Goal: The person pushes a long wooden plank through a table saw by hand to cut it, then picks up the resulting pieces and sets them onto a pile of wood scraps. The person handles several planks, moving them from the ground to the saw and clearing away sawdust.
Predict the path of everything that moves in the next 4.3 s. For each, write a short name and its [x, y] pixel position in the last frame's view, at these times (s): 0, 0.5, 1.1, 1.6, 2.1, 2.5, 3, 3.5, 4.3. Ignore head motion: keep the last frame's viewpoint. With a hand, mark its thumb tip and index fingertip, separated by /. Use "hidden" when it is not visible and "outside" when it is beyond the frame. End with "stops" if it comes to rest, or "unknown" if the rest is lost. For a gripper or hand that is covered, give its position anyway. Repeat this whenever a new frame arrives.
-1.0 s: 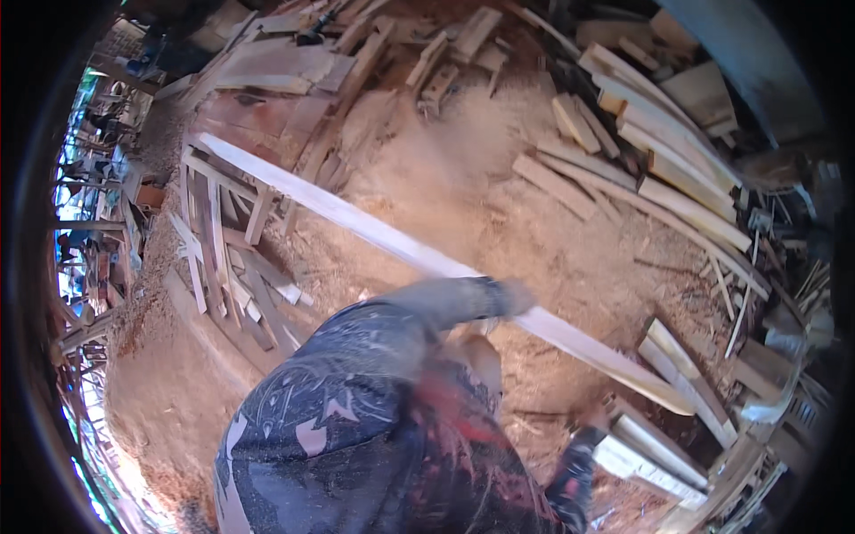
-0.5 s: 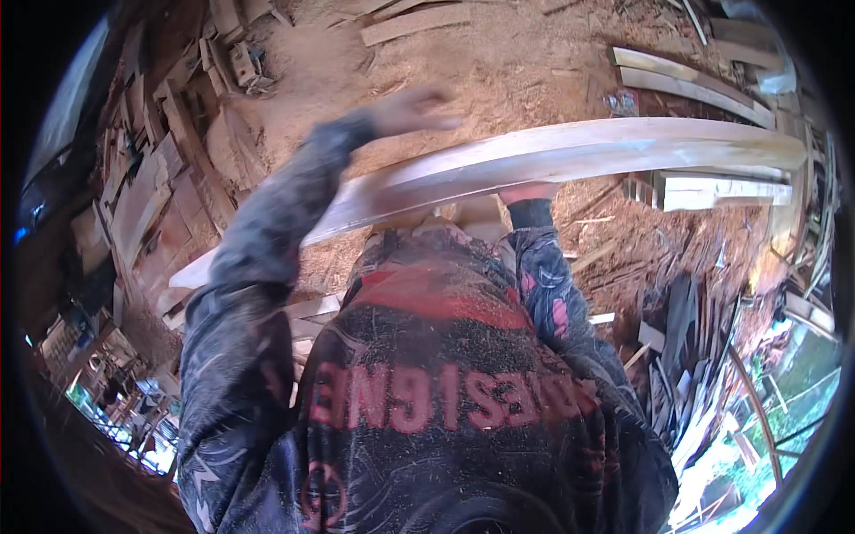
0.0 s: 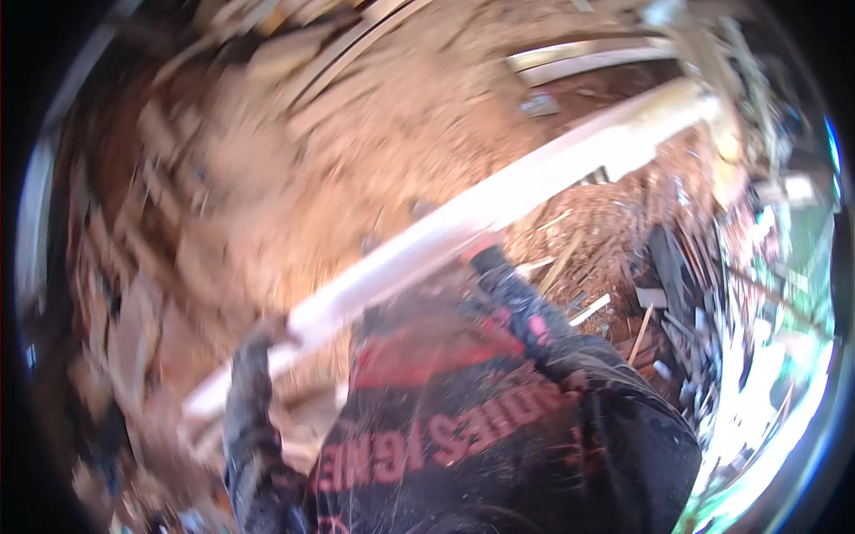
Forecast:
long pale wooden beam: [448, 230] [490, 188] [572, 155] [586, 167] [582, 140] [605, 138] [654, 129] [641, 124] [645, 144]
left hand: [305, 342]/[295, 314] [335, 351]/[323, 323] [407, 284]/[380, 284] [462, 261]/[435, 255] [582, 152]/[547, 150] [535, 138]/[512, 145] [612, 144]/[597, 142] [629, 129]/[612, 124] [534, 85]/[524, 97]
right hand: [462, 226]/[470, 206] [510, 203]/[499, 190] [588, 146]/[583, 140] [611, 152]/[602, 143] [531, 184]/[504, 183] [638, 165]/[624, 148] [667, 169]/[655, 168] [627, 270]/[613, 269] [601, 215]/[589, 221]

